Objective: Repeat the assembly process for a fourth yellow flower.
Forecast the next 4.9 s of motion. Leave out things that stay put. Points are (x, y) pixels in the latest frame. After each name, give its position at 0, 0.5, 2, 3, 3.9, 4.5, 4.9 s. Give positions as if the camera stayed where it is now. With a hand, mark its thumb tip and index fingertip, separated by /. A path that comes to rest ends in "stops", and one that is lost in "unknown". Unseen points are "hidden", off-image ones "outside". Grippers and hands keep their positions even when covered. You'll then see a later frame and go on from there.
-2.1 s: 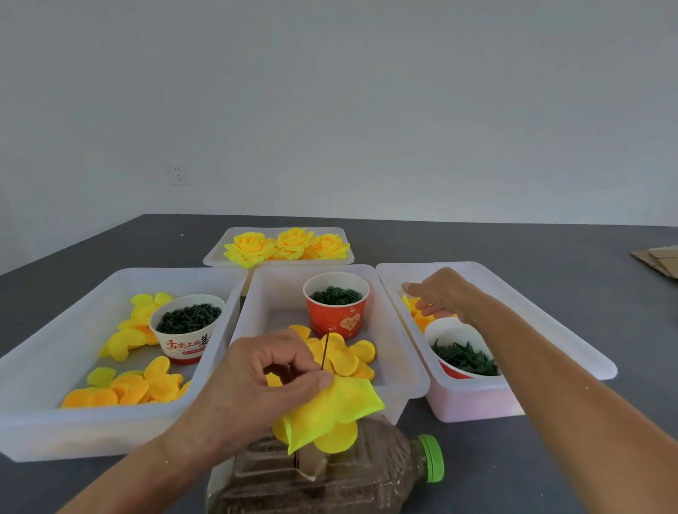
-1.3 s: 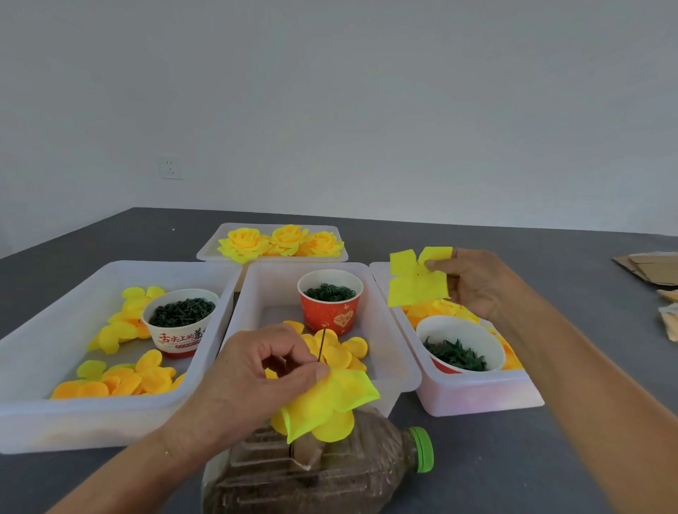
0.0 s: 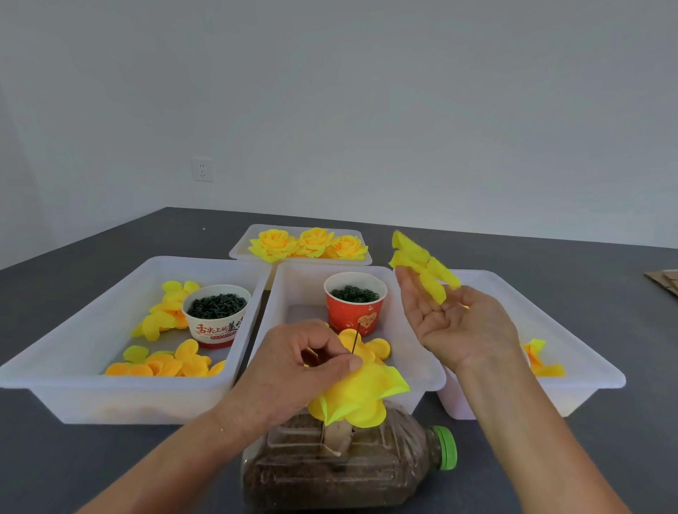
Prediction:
yellow four-petal fabric layer: (423, 266) (421, 245) (370, 300) (353, 333) (351, 357) (351, 364) (352, 368)
left hand: (360, 361)/(355, 368) (364, 363)/(350, 373) (361, 360)/(354, 367) (358, 360)/(368, 348) (357, 371)/(352, 356) (332, 377)/(340, 315) (349, 372)/(354, 364)
right hand: (431, 285)/(411, 269) (415, 263)/(395, 256) (366, 302)/(377, 291) (362, 336)/(350, 324) (359, 354)/(349, 346) (359, 361)/(349, 356) (361, 363)/(350, 354)

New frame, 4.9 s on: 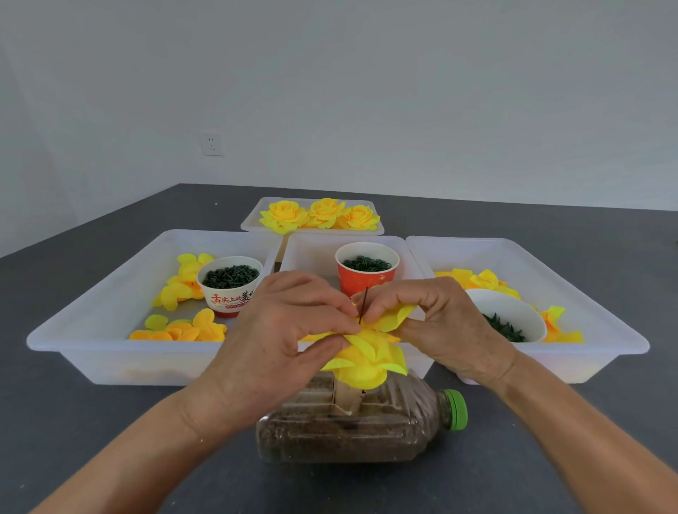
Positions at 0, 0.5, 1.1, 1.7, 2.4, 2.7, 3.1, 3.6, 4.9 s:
yellow four-petal fabric layer: hidden hidden hidden hidden hidden hidden (459, 229) (415, 256) (386, 285)
left hand: (357, 335)/(364, 327) (348, 349)/(358, 352) (367, 337)/(367, 319) (380, 344)/(381, 333) (395, 345)/(380, 335) (385, 341)/(379, 332) (393, 343)/(380, 332) (378, 335)/(380, 327) (372, 333)/(364, 327)
right hand: (371, 327)/(360, 318) (382, 333)/(366, 323) (390, 342)/(367, 314) (471, 285)/(495, 275) (455, 279)/(465, 270) (465, 279)/(466, 280) (465, 226)/(476, 223) (419, 247)/(416, 237) (392, 286)/(386, 265)

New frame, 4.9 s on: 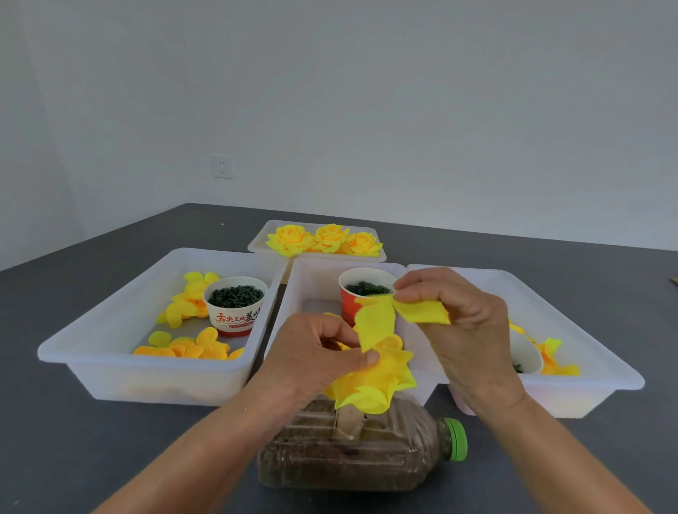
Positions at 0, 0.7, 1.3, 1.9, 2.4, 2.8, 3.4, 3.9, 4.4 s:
yellow four-petal fabric layer: (392, 311) (417, 295) (382, 292) (385, 289) (372, 302) (375, 303) (371, 324) (366, 322) (369, 332)
left hand: (377, 357)/(369, 350) (379, 353)/(373, 345) (381, 287)/(366, 273) (364, 265)/(364, 280) (373, 326)/(369, 327) (372, 328)/(370, 332) (368, 335)/(361, 320) (356, 328)/(361, 298) (343, 334)/(354, 322)
right hand: (397, 311)/(393, 291) (418, 297)/(432, 285) (376, 290)/(372, 272) (394, 293)/(387, 282) (371, 308)/(370, 307) (379, 316)/(373, 308) (373, 318)/(364, 307) (372, 315)/(359, 311) (380, 328)/(370, 321)

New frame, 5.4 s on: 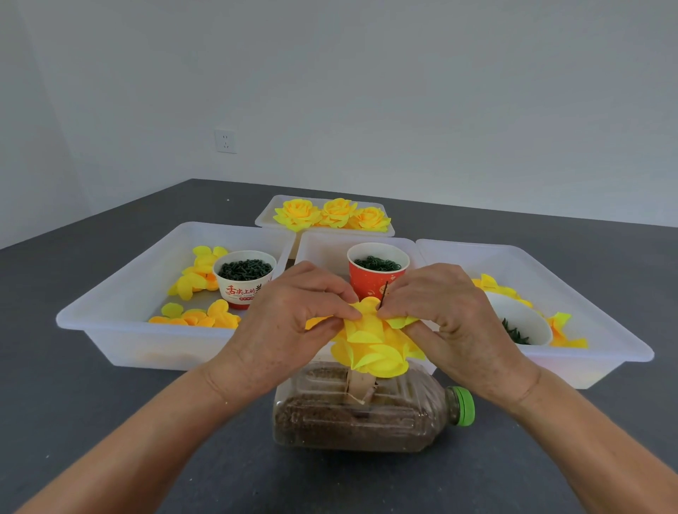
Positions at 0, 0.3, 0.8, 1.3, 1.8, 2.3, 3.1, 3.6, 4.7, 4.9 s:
yellow four-petal fabric layer: (372, 326) (371, 329) (372, 333) (372, 335) (376, 338) (374, 341) hidden hidden hidden hidden
green star-shaped plastic calyx: hidden hidden hidden hidden hidden hidden hidden hidden (493, 297) (491, 282)
left hand: (346, 321)/(359, 314) (347, 327)/(360, 320) (348, 332)/(358, 330) (339, 331)/(356, 336) (382, 314)/(377, 309) (379, 320)/(380, 320) (380, 323)/(375, 326) stops
right hand: (391, 317)/(379, 313) (395, 321)/(380, 317) (404, 333)/(380, 329) (390, 325)/(378, 333) (375, 325)/(379, 312) (372, 332)/(380, 331) (483, 305)/(479, 307) (481, 317)/(483, 329) (497, 306)/(502, 300) (493, 290)/(490, 272)

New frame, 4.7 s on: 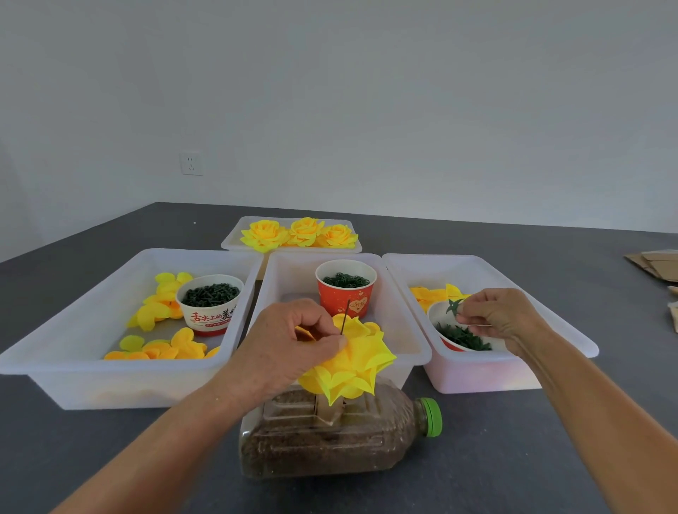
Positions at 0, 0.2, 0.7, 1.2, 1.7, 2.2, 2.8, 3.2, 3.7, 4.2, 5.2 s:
green star-shaped plastic calyx: (454, 306) (451, 292) (357, 282) (342, 303) (341, 310) (338, 324) (337, 340) stops
left hand: (343, 340)/(339, 347) (344, 339)/(341, 344) (345, 340)/(339, 344) (345, 340)/(338, 345) (344, 341)/(339, 345) (342, 339)/(345, 335) (346, 364)/(337, 329) (349, 339)/(342, 331) (345, 343)/(342, 345) (334, 337)/(337, 335) (348, 352)/(343, 338)
right hand: (459, 315)/(462, 309) (453, 300)/(449, 282) (367, 302)/(357, 277) (348, 313)/(339, 293) (348, 319)/(338, 301) (339, 329)/(338, 315) (337, 345)/(334, 331) (326, 344)/(335, 341) (327, 345)/(340, 347) (334, 343)/(333, 339) (337, 343)/(335, 340)

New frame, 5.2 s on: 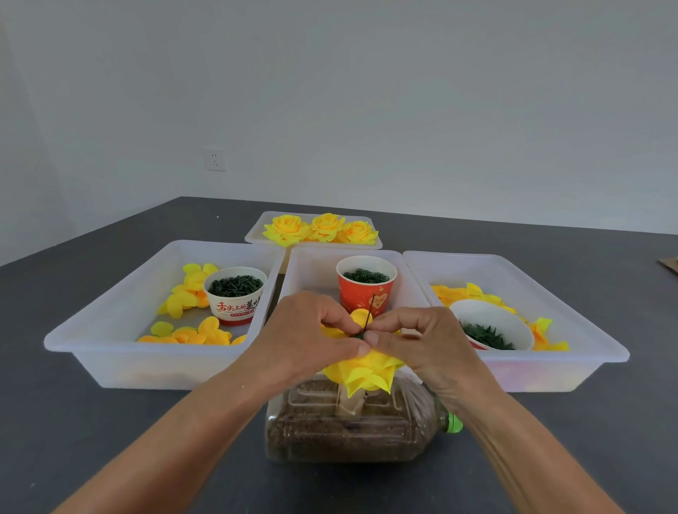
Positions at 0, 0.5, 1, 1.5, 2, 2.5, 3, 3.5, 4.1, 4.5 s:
green star-shaped plastic calyx: (361, 335) (362, 337) (363, 333) (364, 340) (366, 330) (359, 335) (362, 329) (364, 328) (369, 306) (385, 276)
left hand: (372, 344)/(368, 330) (370, 344)/(364, 336) (362, 332)/(369, 321) (361, 339)/(366, 340) (363, 325)/(364, 320) (372, 342)/(366, 323) (335, 316)/(348, 309) (365, 344)/(368, 317) (368, 347)/(368, 293) (369, 346)/(369, 315)
right hand: (361, 335)/(360, 331) (363, 334)/(362, 333) (356, 326)/(360, 332) (360, 328)/(365, 340) (370, 318)/(364, 319) (360, 323)/(359, 329) (362, 327)/(360, 316) (366, 335)/(357, 311) (369, 317)/(367, 289) (394, 289)/(384, 268)

